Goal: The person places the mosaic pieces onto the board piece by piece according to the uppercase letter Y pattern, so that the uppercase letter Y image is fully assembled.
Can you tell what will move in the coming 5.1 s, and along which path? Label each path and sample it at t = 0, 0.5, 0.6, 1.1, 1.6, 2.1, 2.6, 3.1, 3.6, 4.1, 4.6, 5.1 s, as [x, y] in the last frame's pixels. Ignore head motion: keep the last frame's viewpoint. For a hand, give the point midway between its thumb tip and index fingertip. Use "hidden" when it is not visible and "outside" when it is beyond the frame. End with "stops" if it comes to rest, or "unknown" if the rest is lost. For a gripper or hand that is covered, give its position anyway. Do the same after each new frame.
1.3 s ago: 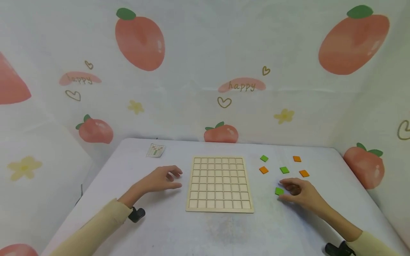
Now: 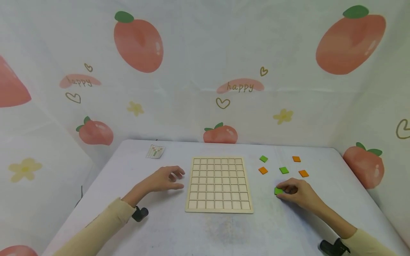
green square mosaic tile: [278, 191] [275, 189] [275, 187] [267, 186] [255, 185] [247, 183] [239, 186] [229, 186] [222, 189] [221, 190] [219, 194] [218, 195]
left hand: [181, 182] [184, 183] [185, 182] [188, 179] stops
right hand: [277, 194] [273, 191] [273, 190] [266, 188] [254, 189] [245, 187] [237, 189] [228, 190] [222, 190] [220, 193] [217, 198] [217, 198]

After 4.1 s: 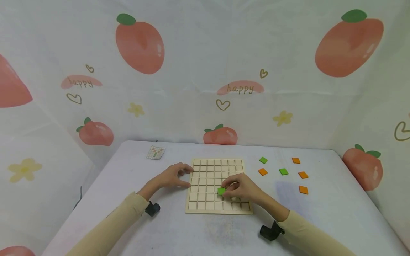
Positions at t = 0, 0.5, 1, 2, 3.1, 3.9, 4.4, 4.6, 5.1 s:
right hand: [220, 194] [217, 199] [217, 199] [218, 200] [254, 186] [269, 171] [267, 163] [267, 163] [279, 170]

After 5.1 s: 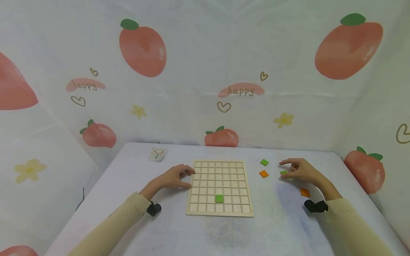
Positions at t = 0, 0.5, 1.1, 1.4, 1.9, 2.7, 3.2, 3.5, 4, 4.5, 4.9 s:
green square mosaic tile: [284, 173] [284, 173] [284, 173] [284, 173] [286, 175] [269, 174] [255, 178] [247, 181] [234, 185] [224, 187] [220, 189]
right hand: [280, 172] [283, 176] [283, 176] [283, 175] [285, 178] [268, 177] [254, 181] [247, 185] [233, 188] [223, 190] [218, 191]

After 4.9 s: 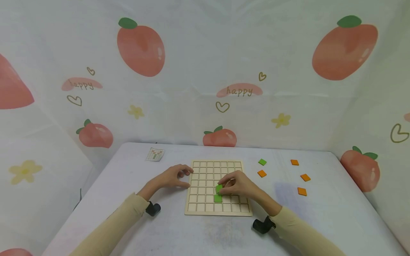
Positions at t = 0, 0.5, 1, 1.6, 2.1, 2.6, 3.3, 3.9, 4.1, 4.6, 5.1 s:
right hand: [217, 191] [216, 192] [215, 192] [215, 192] [215, 192] [216, 192] [238, 188] [263, 174] [265, 169] [262, 163] [260, 164]

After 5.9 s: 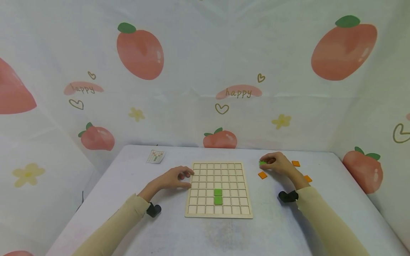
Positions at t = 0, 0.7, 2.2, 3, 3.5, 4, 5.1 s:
green square mosaic tile: [263, 164] [266, 165] [258, 175] [241, 179] [229, 183] [220, 184] [218, 184]
right hand: [260, 165] [264, 166] [255, 178] [239, 182] [226, 185] [218, 186] [215, 186]

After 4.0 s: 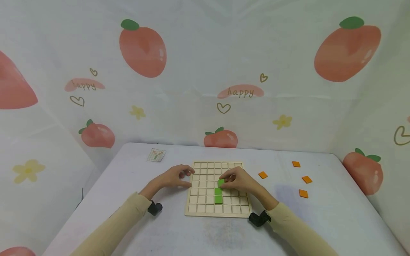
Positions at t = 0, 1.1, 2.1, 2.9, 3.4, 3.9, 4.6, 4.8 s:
right hand: [219, 185] [215, 186] [215, 186] [217, 185] [223, 184] [247, 180] [267, 177] [266, 177]

